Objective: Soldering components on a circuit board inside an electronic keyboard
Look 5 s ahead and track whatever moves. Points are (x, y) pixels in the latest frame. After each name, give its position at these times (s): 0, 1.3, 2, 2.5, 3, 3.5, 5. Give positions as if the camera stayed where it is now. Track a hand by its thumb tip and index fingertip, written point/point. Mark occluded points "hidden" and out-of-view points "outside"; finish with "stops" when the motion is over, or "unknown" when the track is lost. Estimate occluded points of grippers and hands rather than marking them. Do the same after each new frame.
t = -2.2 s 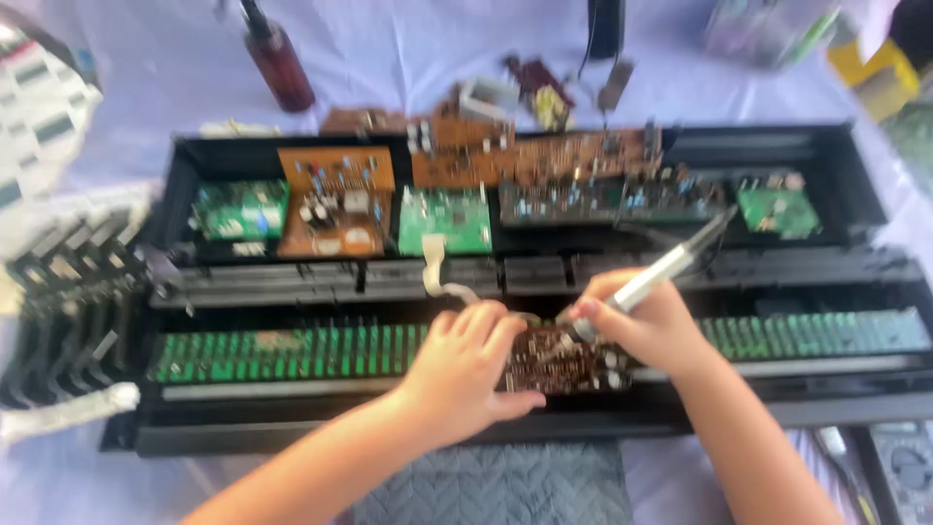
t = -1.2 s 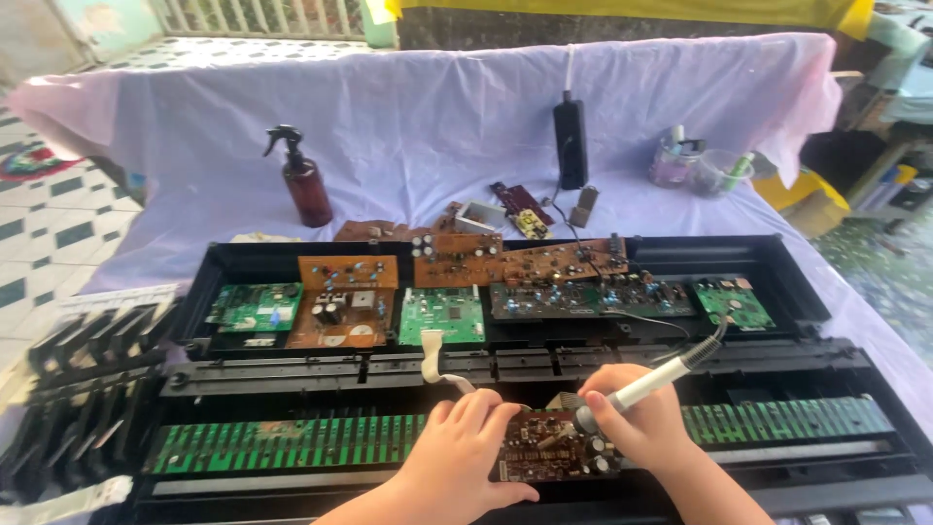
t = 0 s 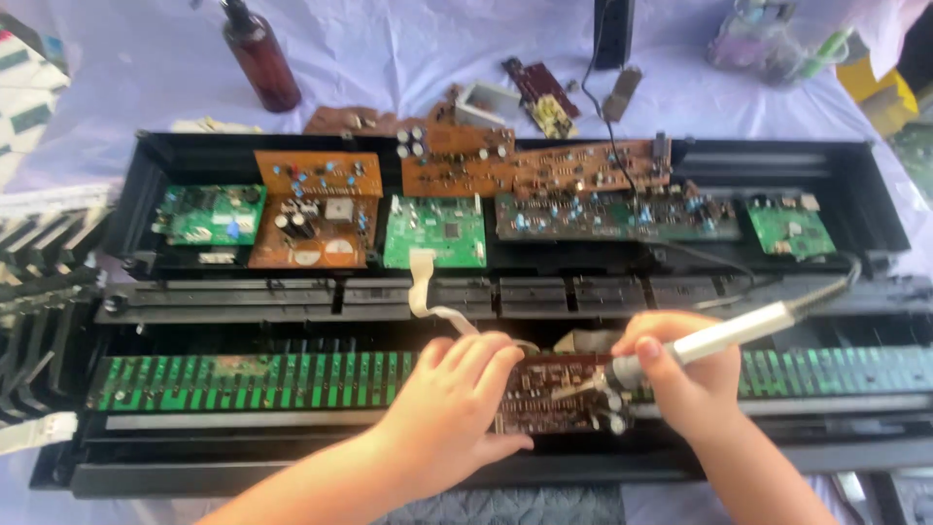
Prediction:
right hand: (642, 337)/(620, 357) (637, 331)/(627, 355) (620, 344)/(611, 360) (612, 353)/(602, 360) (613, 342)/(604, 359) (616, 338)/(609, 362) (634, 333)/(629, 360)

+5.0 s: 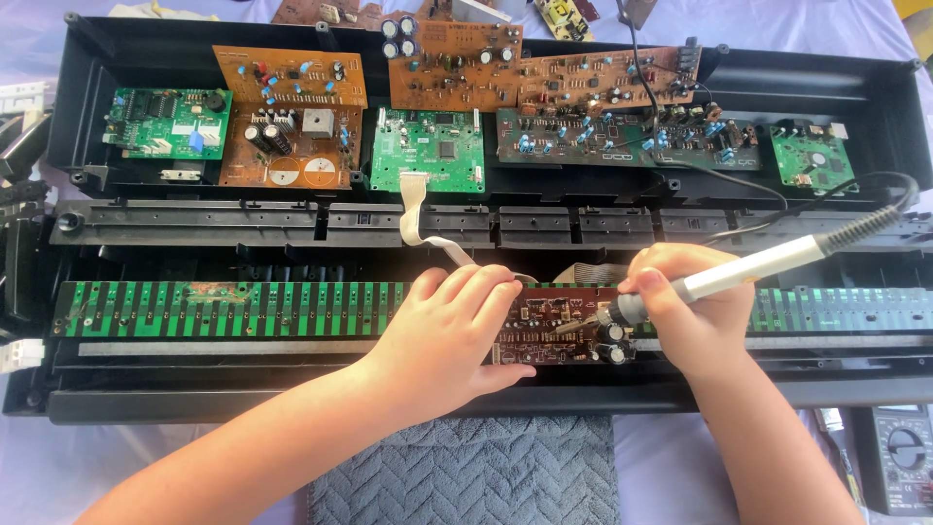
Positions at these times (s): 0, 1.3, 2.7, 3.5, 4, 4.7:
white and grey soldering iron: (710, 281) (725, 283) (725, 286) (727, 278) (726, 271) (731, 268)
right hand: (643, 265)/(634, 293) (656, 268)/(637, 293) (657, 273)/(637, 297) (656, 266)/(648, 295) (661, 263)/(649, 282) (664, 263)/(650, 286)

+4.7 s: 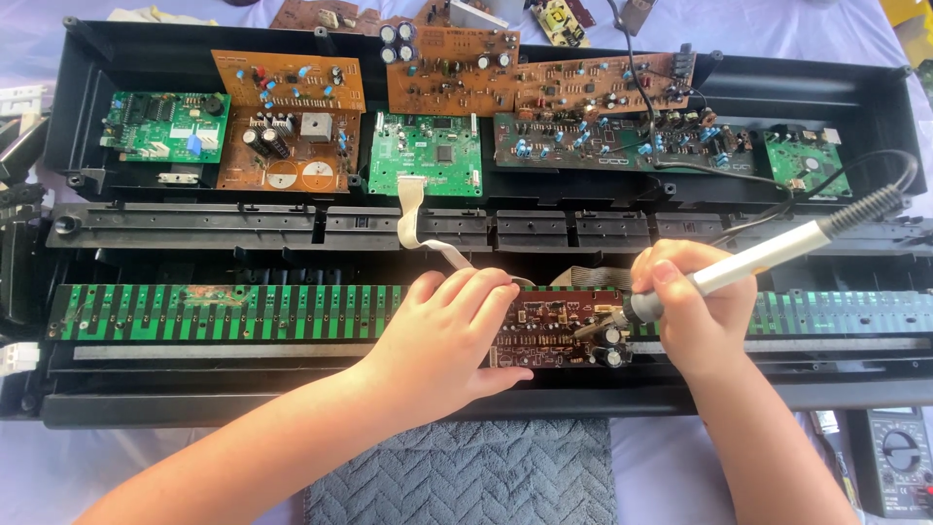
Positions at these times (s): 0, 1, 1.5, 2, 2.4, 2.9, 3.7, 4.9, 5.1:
white and grey soldering iron: (726, 271) (749, 282) (740, 280) (713, 269) (716, 265) (700, 263) (656, 261) (661, 262) (667, 265)
right hand: (660, 266)/(646, 290) (677, 275)/(662, 295) (672, 269)/(655, 292) (649, 266)/(632, 293) (658, 255)/(640, 286) (647, 257)/(627, 287) (598, 263)/(591, 294) (603, 266)/(595, 295) (610, 268)/(602, 295)

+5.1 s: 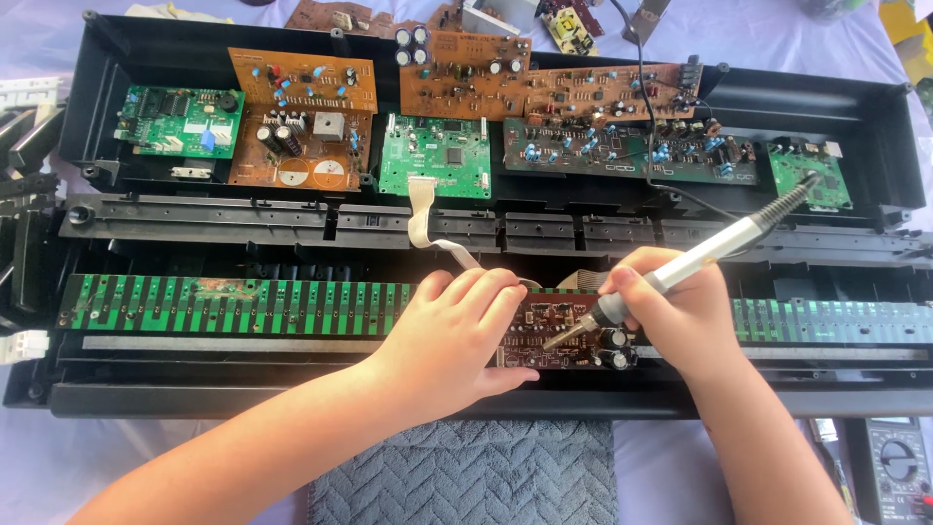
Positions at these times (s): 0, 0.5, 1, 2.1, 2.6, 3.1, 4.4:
white and grey soldering iron: (675, 271) (674, 274) (705, 270) (690, 269) stops
right hand: (618, 272)/(610, 298) (614, 275)/(609, 302) (648, 269)/(630, 293) (630, 273)/(618, 301) (640, 271)/(625, 299) stops

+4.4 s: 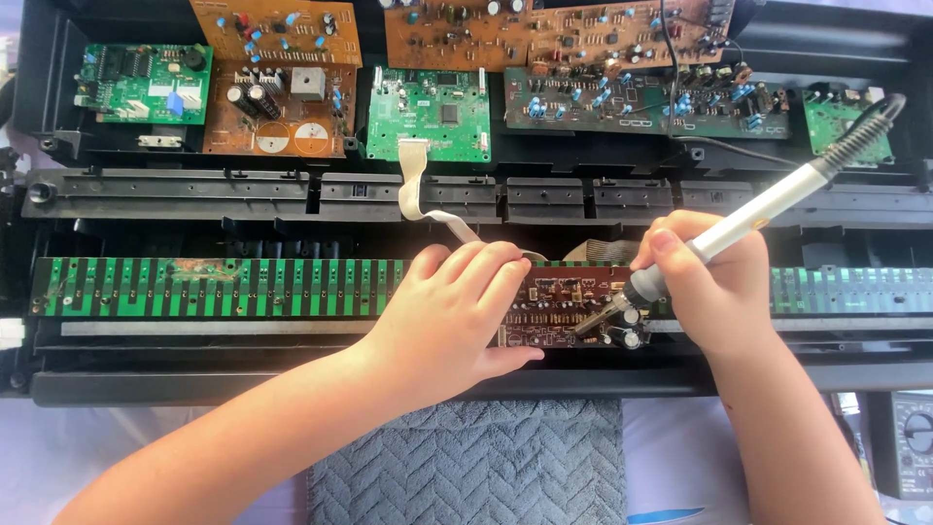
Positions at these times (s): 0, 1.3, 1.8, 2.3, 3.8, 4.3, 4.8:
white and grey soldering iron: (720, 236) (761, 277) (746, 272) (739, 270) (752, 252) (745, 281) (727, 388)
right hand: (656, 234)/(638, 271) (683, 262)/(666, 290) (670, 264)/(653, 290) (667, 261)/(651, 290) (688, 243)/(685, 281) (675, 282)/(653, 290) (639, 354)/(631, 354)

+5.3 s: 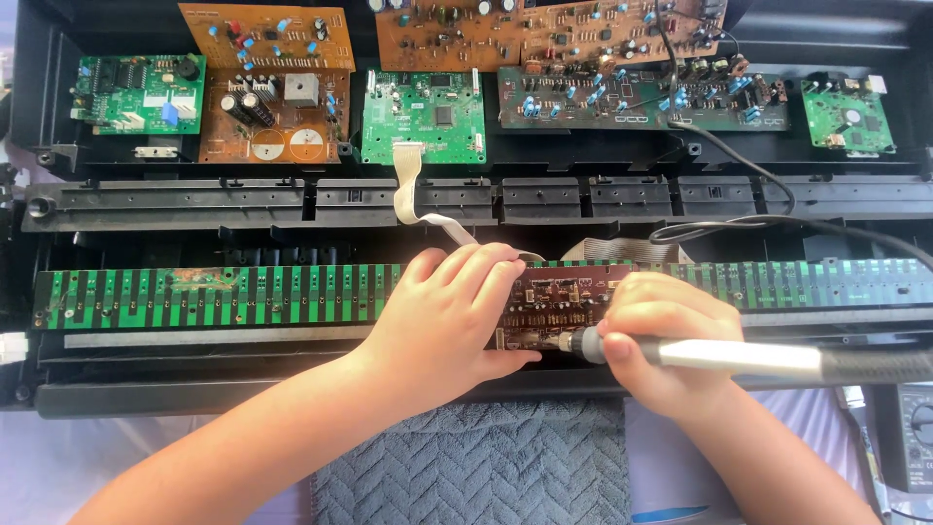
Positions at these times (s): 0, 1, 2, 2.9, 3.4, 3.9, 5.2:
white and grey soldering iron: (700, 354) (697, 314) (702, 361) (761, 331) (775, 326) (794, 332) (803, 285)
right hand: (612, 335)/(608, 336) (621, 303)/(610, 305) (625, 329)/(612, 333) (703, 292)/(686, 315) (717, 289)/(700, 312) (746, 298)/(725, 311) (776, 252)/(734, 273)

